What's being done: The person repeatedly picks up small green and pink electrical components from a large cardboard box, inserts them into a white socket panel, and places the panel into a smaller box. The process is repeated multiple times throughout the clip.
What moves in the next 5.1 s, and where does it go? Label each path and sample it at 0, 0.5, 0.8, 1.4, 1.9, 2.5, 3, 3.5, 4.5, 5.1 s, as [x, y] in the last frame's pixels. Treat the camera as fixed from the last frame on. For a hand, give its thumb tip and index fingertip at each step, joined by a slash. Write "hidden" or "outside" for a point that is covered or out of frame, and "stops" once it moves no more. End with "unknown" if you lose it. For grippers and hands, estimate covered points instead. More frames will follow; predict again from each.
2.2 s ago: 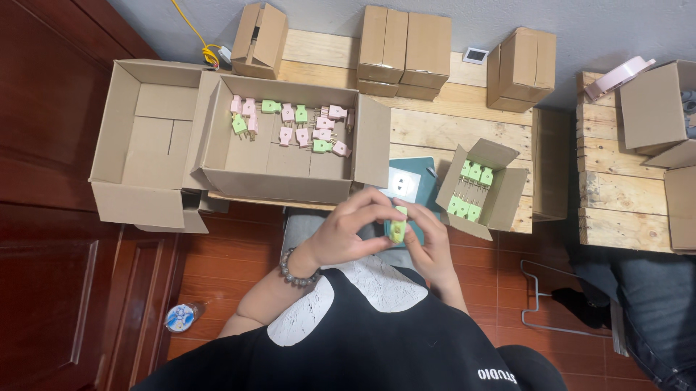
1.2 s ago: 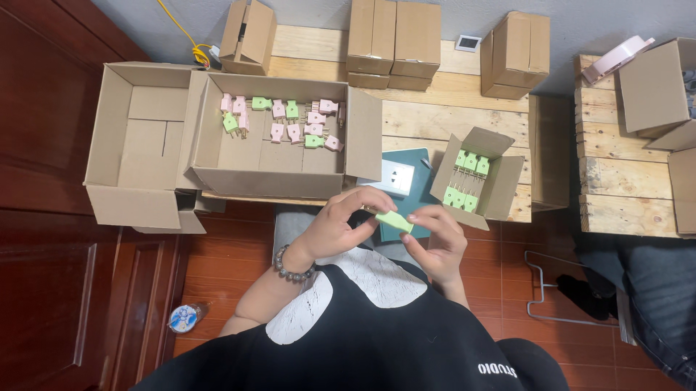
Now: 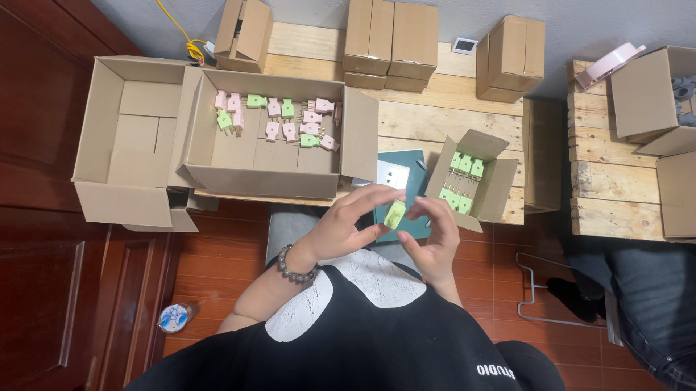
green electrical plug: [395, 214] [405, 219] [405, 216] [403, 221] [394, 217] [401, 219] [396, 229] [406, 221] stops
left hand: [390, 228]/[403, 193] [393, 223]/[412, 207] [389, 220]/[405, 203] [386, 230]/[385, 194] [380, 217]/[383, 174] [385, 227]/[377, 172] [399, 241]/[399, 199] [387, 231]/[391, 204] [384, 228]/[390, 206] [385, 224]/[392, 214]
right hand: [397, 229]/[416, 198] [390, 228]/[418, 210] [393, 227]/[420, 212] [410, 236]/[416, 209] [396, 233]/[411, 210] [405, 232]/[414, 206] [382, 231]/[390, 205] [414, 233]/[419, 209] [404, 236]/[420, 213] [406, 229]/[418, 219]

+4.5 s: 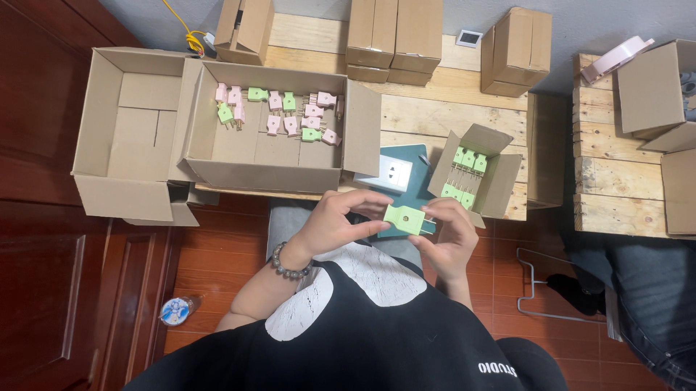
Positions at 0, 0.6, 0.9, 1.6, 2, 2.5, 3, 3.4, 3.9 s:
left hand: [386, 224]/[394, 202] [388, 220]/[395, 210] [397, 238]/[401, 218] [398, 229]/[402, 201] [399, 239]/[404, 207] [398, 232]/[406, 206] [391, 225]/[400, 206] [386, 217]/[389, 190] [390, 228]/[400, 196]
right hand: [407, 232]/[423, 209] [409, 225]/[421, 216] [404, 228]/[411, 204] [402, 235]/[419, 199] [416, 233]/[418, 215] [421, 228]/[419, 214] [409, 229]/[418, 219] [408, 227]/[415, 223] [408, 223]/[427, 202]

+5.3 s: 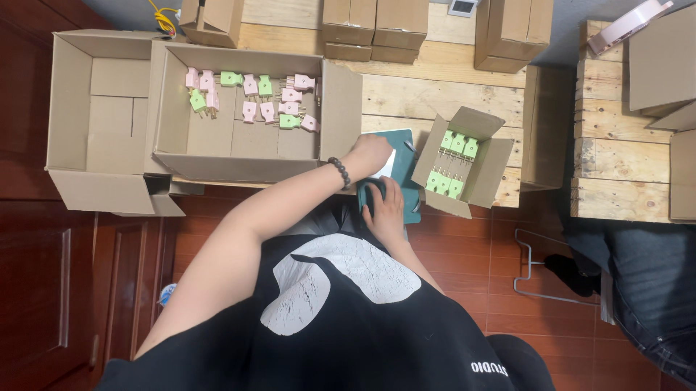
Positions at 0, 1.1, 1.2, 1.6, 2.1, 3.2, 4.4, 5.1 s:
green electrical plug: hidden [380, 163] [380, 163] [383, 163] [366, 147] hidden hidden [372, 157]
large open cardboard box of plugs: [246, 114] [230, 108] [232, 111] [243, 117] stops
left hand: [378, 157]/[376, 160] [322, 156]/[324, 143] [325, 157]/[325, 145] [378, 175]/[382, 151] [363, 150]/[378, 144] [374, 169]/[372, 153] [388, 170]/[390, 158] [367, 161]/[375, 149]
right hand: [365, 205]/[370, 184] [368, 197]/[386, 171] [368, 197]/[387, 170] [366, 195]/[376, 176] [368, 196]/[375, 172] stops

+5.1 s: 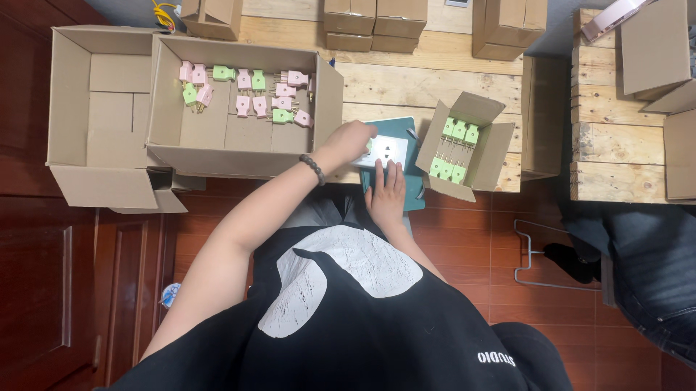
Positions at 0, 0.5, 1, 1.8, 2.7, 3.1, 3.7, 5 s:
green electrical plug: [369, 146] [372, 146] [376, 146] [457, 164] hidden hidden hidden hidden
green electrical plug: [283, 116] [283, 116] [283, 116] [283, 116] [283, 116] [283, 116] [282, 111] [379, 197]
left hand: [364, 150]/[372, 138] [372, 146]/[370, 151] [376, 157]/[384, 132] [359, 188]/[361, 172] [288, 145]/[292, 134] [273, 127]/[277, 110] [277, 131]/[275, 110] [368, 214]/[362, 188]
right hand: [370, 188]/[378, 160] [370, 191]/[377, 161] [372, 179]/[383, 157] [461, 159]/[463, 156] [398, 185]/[402, 185] [371, 229]/[375, 231] [389, 211]/[390, 208] [392, 203]/[396, 190]

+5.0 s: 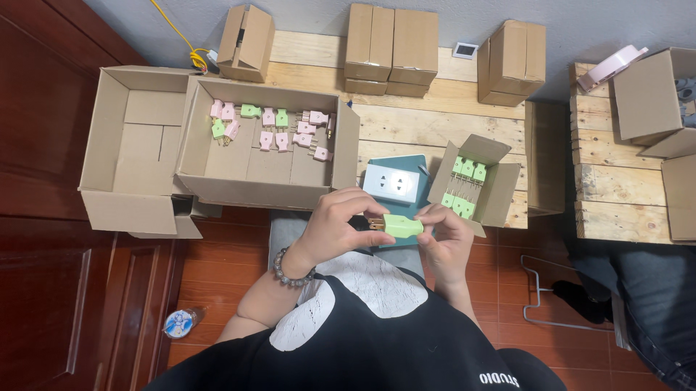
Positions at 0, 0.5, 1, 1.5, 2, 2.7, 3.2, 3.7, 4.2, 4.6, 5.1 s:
green electrical plug: [402, 226] [402, 225] [397, 233] [396, 227] [402, 228] [403, 239] [405, 240] [402, 241] [404, 230] stops
left hand: [395, 241]/[389, 216] [394, 229]/[405, 207] [397, 244]/[404, 222] [390, 238]/[406, 211] [393, 235]/[406, 208] [387, 243]/[388, 217] [391, 234]/[401, 217] [407, 250]/[412, 237] [390, 244]/[390, 219] [387, 229]/[388, 223] [397, 244]/[403, 227]
right hand: [414, 232]/[416, 220] [397, 245]/[410, 229] [399, 229]/[395, 204] [397, 231]/[406, 212] [396, 240]/[416, 215] [405, 252]/[409, 232] [400, 260]/[420, 240] [383, 242]/[391, 213] [409, 242]/[417, 216] [407, 241]/[416, 229] [399, 231]/[406, 214]

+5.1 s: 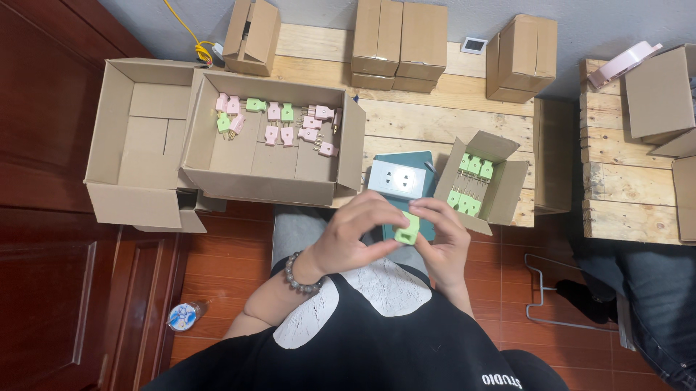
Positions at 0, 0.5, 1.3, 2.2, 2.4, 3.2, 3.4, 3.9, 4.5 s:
green electrical plug: [408, 228] [411, 225] [401, 227] [399, 229] [388, 188] hidden hidden hidden [403, 176]
left hand: [404, 239]/[410, 222] [395, 234]/[403, 216] [394, 240]/[401, 215] [399, 245]/[399, 214] [398, 205]/[395, 171] [384, 174]/[382, 177] [387, 178]/[387, 182] [388, 176]/[389, 175] [396, 172]/[406, 172]
right hand: [405, 227]/[412, 209] [429, 224]/[428, 204] [403, 236]/[415, 210] [407, 234]/[409, 211] [383, 206]/[390, 186] stops

